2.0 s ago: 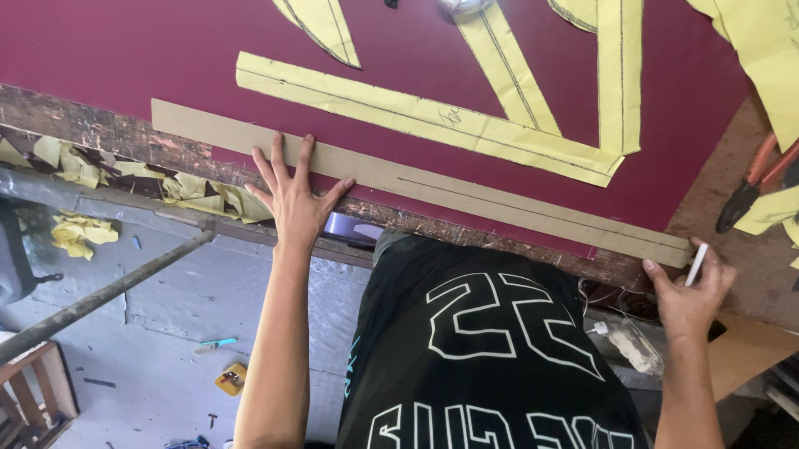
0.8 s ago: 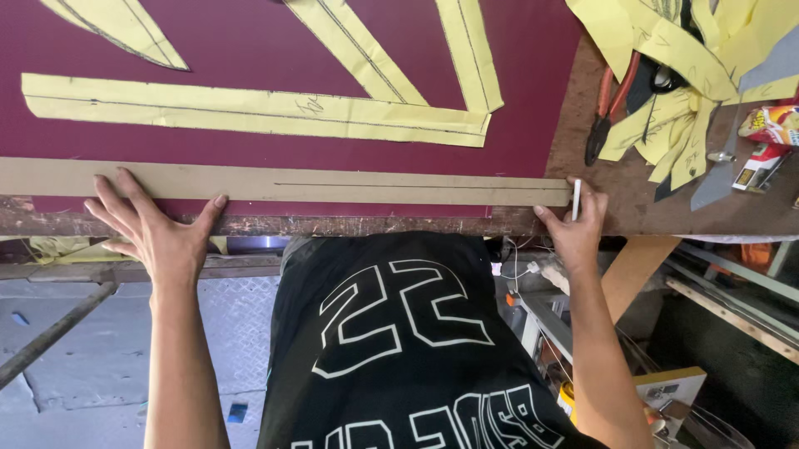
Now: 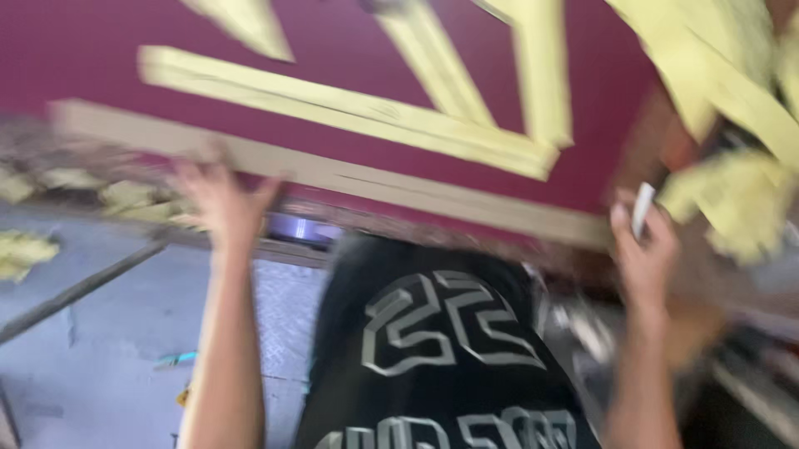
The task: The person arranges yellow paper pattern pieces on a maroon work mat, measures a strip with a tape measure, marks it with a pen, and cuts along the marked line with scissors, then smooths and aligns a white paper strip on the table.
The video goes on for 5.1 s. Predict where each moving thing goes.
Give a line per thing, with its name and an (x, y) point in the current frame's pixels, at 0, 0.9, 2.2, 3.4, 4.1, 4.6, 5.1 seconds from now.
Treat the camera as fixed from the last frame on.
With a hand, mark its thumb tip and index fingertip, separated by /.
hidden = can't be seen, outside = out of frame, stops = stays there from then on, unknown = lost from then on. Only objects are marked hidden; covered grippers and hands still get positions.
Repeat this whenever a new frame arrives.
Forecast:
long tan cardboard ruler: (331, 172) (277, 159) (356, 175) (364, 214) (512, 207) (501, 207) (501, 207)
white marking pen: (642, 210) (205, 111) (593, 224) (606, 311) hidden hidden hidden
left hand: (286, 179)/(203, 137) (303, 178)/(212, 144) (282, 178)/(199, 148) (379, 214)/(390, 202) (518, 171)/(549, 149) (507, 202)/(537, 139) (502, 209)/(536, 140)
right hand: (617, 209)/(617, 201) (196, 112)/(187, 112) (590, 227)/(580, 217) (548, 296)/(559, 263) (449, 355)/(483, 343) (429, 369)/(463, 358) (430, 369)/(465, 356)

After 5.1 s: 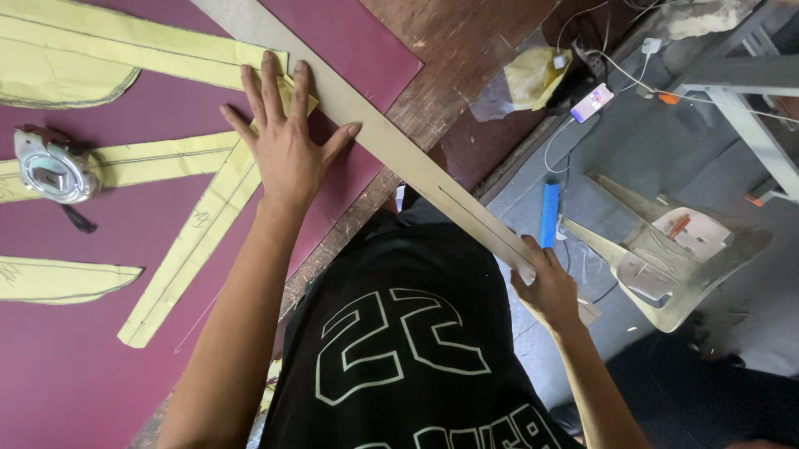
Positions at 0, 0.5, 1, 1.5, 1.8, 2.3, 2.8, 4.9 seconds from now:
long tan cardboard ruler: (371, 125) (378, 124) (376, 122) (354, 118) (345, 111) (354, 115) (320, 99) outside
white marking pen: hidden hidden (497, 190) (427, 126) (421, 123) (459, 135) (501, 211) (399, 218)
left hand: (362, 131)/(299, 63) (368, 133)/(303, 63) (364, 135)/(300, 62) (363, 133)/(302, 64) (364, 134)/(303, 63) (365, 133)/(302, 63) (364, 129)/(306, 57) outside
right hand: (512, 274)/(525, 235) (516, 271)/(529, 232) (585, 175)/(509, 157) (423, 125)/(412, 119) (416, 120)/(404, 116) (456, 135)/(446, 128) (471, 239)/(489, 209) (378, 215)/(380, 194)

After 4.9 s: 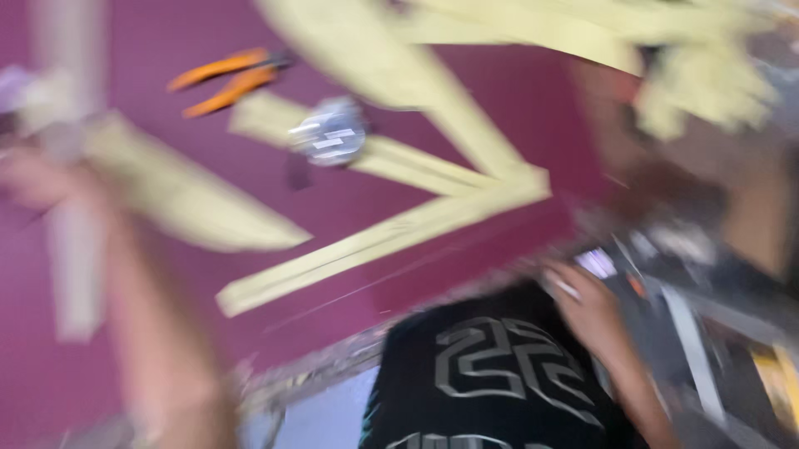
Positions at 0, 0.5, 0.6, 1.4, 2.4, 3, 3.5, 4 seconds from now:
long tan cardboard ruler: (72, 150) (189, 15) stops
white marking pen: (566, 288) (555, 269) (562, 267) (563, 266) (743, 327) (790, 313) (795, 282) outside
maroon strip with white backing: hidden outside outside outside (680, 276) (723, 278) (736, 247) outside
wide curved yellow pattern piece: (537, 25) (537, 25) (537, 25) (537, 25) (537, 25) outside (516, 7) outside
narrow curved yellow pattern strip: hidden (668, 17) (668, 17) (668, 17) (668, 17) outside outside outside
left hand: (103, 127)/(30, 114) (224, 203)/(151, 201) (224, 199)/(165, 189) outside (525, 79)/(533, 0) (534, 11)/outside outside outside
right hand: (551, 279)/(547, 264) (539, 263)/(539, 251) (548, 261)/(548, 248) (544, 258)/(545, 247) (689, 313)/(681, 299) (745, 291)/(735, 283) (753, 262)/(741, 252) (798, 162)/(789, 139)

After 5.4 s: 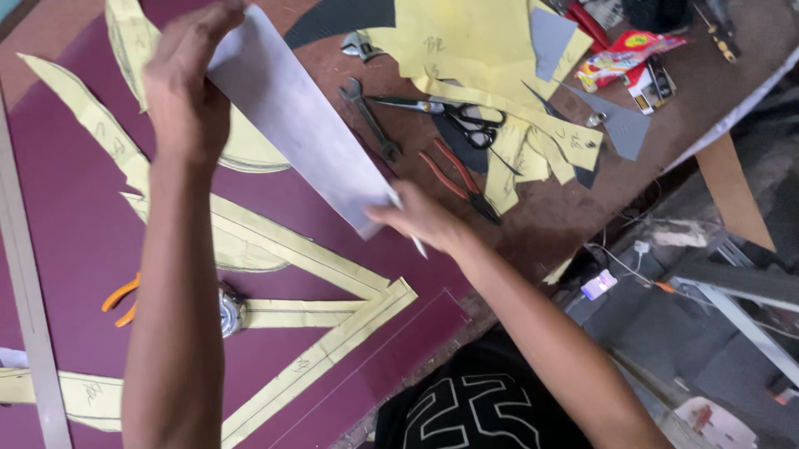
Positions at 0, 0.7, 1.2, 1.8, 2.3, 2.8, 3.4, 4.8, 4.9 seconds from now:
white marking pen: (407, 222) (453, 255) (482, 276) (489, 283) (493, 283) (495, 283) (496, 283) (516, 258) (516, 257)
maroon strip with white backing: (302, 121) (369, 186) (375, 189) (369, 185) (368, 185) (372, 182) (374, 186) (378, 197) (380, 197)
left hand: (226, 71)/(240, 35) (275, 143)/(266, 109) (290, 109)/(277, 96) (276, 107)/(279, 91) unknown
right hand: (369, 214)/(379, 215) (461, 271)/(471, 259) (466, 271)/(474, 263) (472, 275)/(480, 266) (475, 275)/(483, 269) (478, 274)/(485, 271) (478, 276)/(484, 271) (481, 242)/(489, 214) (480, 245)/(487, 216)

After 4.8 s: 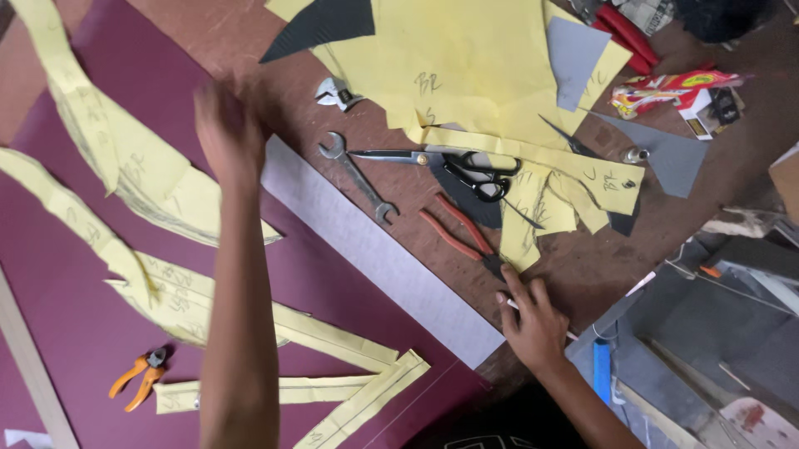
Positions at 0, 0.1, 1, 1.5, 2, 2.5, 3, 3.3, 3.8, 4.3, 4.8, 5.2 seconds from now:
white marking pen: (539, 318) (538, 317) (512, 347) (510, 347) (513, 346) (502, 348) (519, 372) (522, 378) (520, 381) (364, 263) (295, 244) (262, 259)
maroon strip with white backing: (378, 252) (380, 252) (363, 242) (359, 242) (359, 240) (361, 239) (374, 247) (378, 248) (370, 237) (401, 235) stops
steel open-end wrench: (358, 178) (358, 178) (358, 178) (358, 178) (358, 178) (358, 178) (358, 178) (358, 178) (358, 178) (358, 178) (367, 168) (342, 172)
left hand: (258, 101)/(236, 75) (292, 164)/(272, 132) (256, 172)/(247, 167) (252, 170)/(244, 169) (253, 166)/(245, 165) (290, 202)/(281, 182) (375, 256)/(340, 221) (375, 255)/(340, 219) (375, 253)/(341, 219) (377, 254)/(342, 217) (377, 255)/(332, 220) (379, 256)/(335, 221)
right hand: (498, 297)/(505, 266) (497, 301)/(504, 269) (469, 342)/(468, 308) (467, 343)/(466, 309) (468, 343)/(466, 310) (483, 343)/(481, 313) (494, 350)/(492, 325) (498, 346)/(497, 327) (497, 338)/(496, 323) (360, 202)/(363, 169) (362, 202)/(372, 186) (336, 201)/(340, 191)

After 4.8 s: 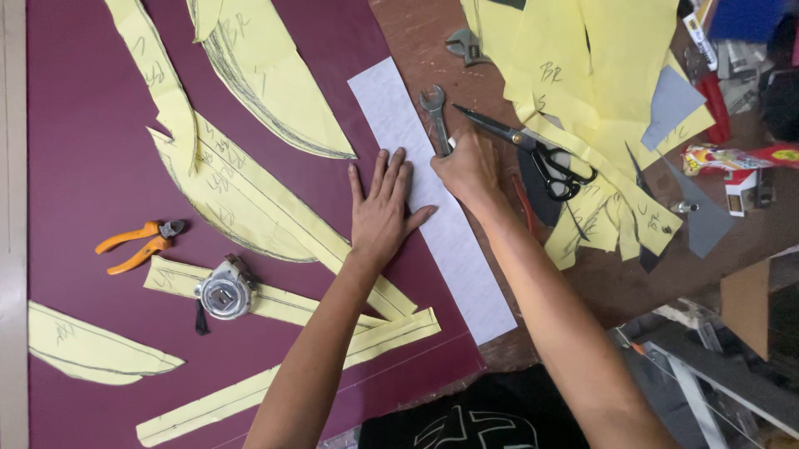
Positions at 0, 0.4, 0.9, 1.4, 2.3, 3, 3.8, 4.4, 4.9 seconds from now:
white marking pen: (452, 143) (429, 141) (478, 198) (552, 295) (556, 353) (566, 368) (566, 368) hidden hidden
steel open-end wrench: (439, 128) (412, 124) (406, 128) (406, 128) hidden hidden hidden hidden hidden
red-handled pliers: (526, 206) (526, 206) (524, 217) (523, 227) (461, 266) stops
black-handled scissors: (534, 147) (534, 147) (534, 147) (534, 147) (534, 147) (546, 149) (566, 251) (579, 439) (526, 413)
left hand: (434, 207)/(404, 160) (435, 209)/(405, 161) (438, 220)/(409, 176) (473, 320)/(470, 279) (477, 359)/(466, 321) (459, 375)/(459, 357) (485, 375)/(495, 353) (493, 225)/(500, 222) (465, 356)/(465, 337)
right hand: (437, 154)/(451, 143) (418, 142)/(425, 135) (467, 174)/(471, 165) (522, 265)/(540, 253) (516, 282)/(521, 278) (560, 182)/(558, 152) (578, 299)/(570, 295) outside outside/(532, 446)

